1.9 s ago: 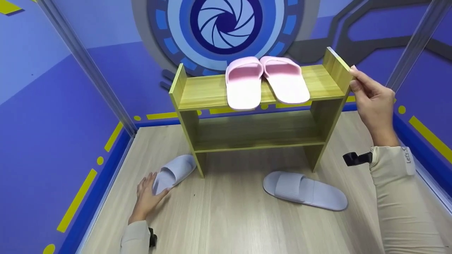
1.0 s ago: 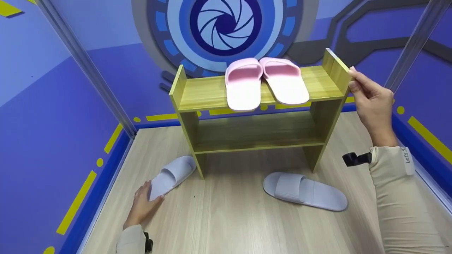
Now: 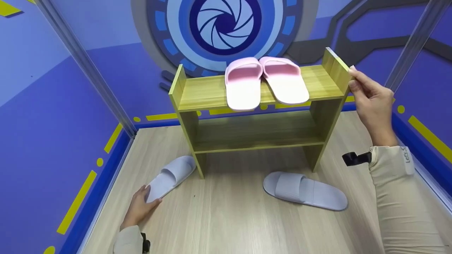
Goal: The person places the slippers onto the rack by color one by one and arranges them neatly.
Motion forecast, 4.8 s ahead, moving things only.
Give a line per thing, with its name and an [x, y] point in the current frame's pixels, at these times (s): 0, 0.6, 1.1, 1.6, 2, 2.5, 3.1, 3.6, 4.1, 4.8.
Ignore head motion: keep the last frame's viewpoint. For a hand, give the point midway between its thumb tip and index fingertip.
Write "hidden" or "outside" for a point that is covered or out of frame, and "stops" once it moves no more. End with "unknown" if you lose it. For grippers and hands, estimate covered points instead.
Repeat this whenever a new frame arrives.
light grey slipper: [170, 177] [169, 181] [166, 185] [165, 189] [171, 192] [185, 194] [199, 190] [211, 183] [219, 174] [228, 169]
left hand: [158, 195] [156, 197] [150, 199] [148, 201] [153, 202] [166, 199] [180, 196] [190, 188] [197, 182] [206, 180]

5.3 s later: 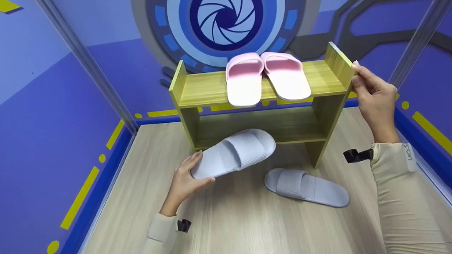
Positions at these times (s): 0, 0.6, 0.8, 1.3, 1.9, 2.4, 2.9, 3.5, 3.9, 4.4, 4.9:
light grey slipper: [233, 154] [237, 141] [238, 135] [238, 130] stops
left hand: [211, 168] [218, 157] [221, 153] [224, 147] [226, 146] [228, 148] [223, 151] [227, 151] [231, 152] stops

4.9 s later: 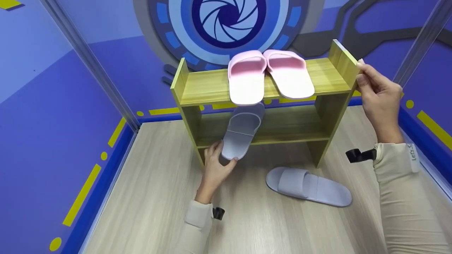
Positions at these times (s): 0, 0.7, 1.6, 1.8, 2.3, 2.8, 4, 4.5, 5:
left hand: [232, 152] [242, 151] [245, 150] [243, 149] [231, 142] [198, 125] [179, 91] stops
right hand: [358, 74] [359, 74] [359, 74] [359, 74] [360, 73] [365, 89] [329, 171] [323, 184] [325, 190]

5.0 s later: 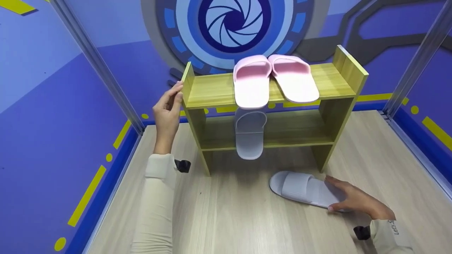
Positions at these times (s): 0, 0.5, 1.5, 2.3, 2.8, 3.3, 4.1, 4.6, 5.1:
light grey slipper: [311, 190] [311, 190] [310, 191] [309, 187] [309, 184] [310, 179] [306, 165] [300, 153] [296, 141]
right hand: [329, 195] [328, 198] [329, 197] [329, 193] [329, 188] [331, 184] [328, 175] [323, 167] [318, 159]

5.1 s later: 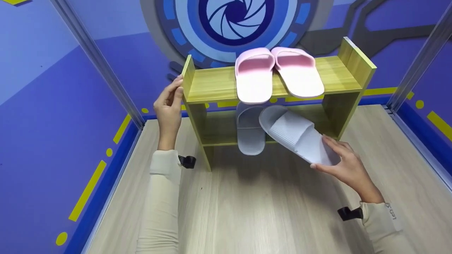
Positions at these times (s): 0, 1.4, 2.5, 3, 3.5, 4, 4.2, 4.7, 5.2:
light grey slipper: [299, 136] [298, 123] [295, 125] [293, 129] [292, 128] [291, 125] [289, 125] [286, 124] [283, 124]
right hand: [321, 155] [309, 138] [309, 141] [309, 147] [306, 146] [300, 144] [298, 143] [292, 142] [290, 141]

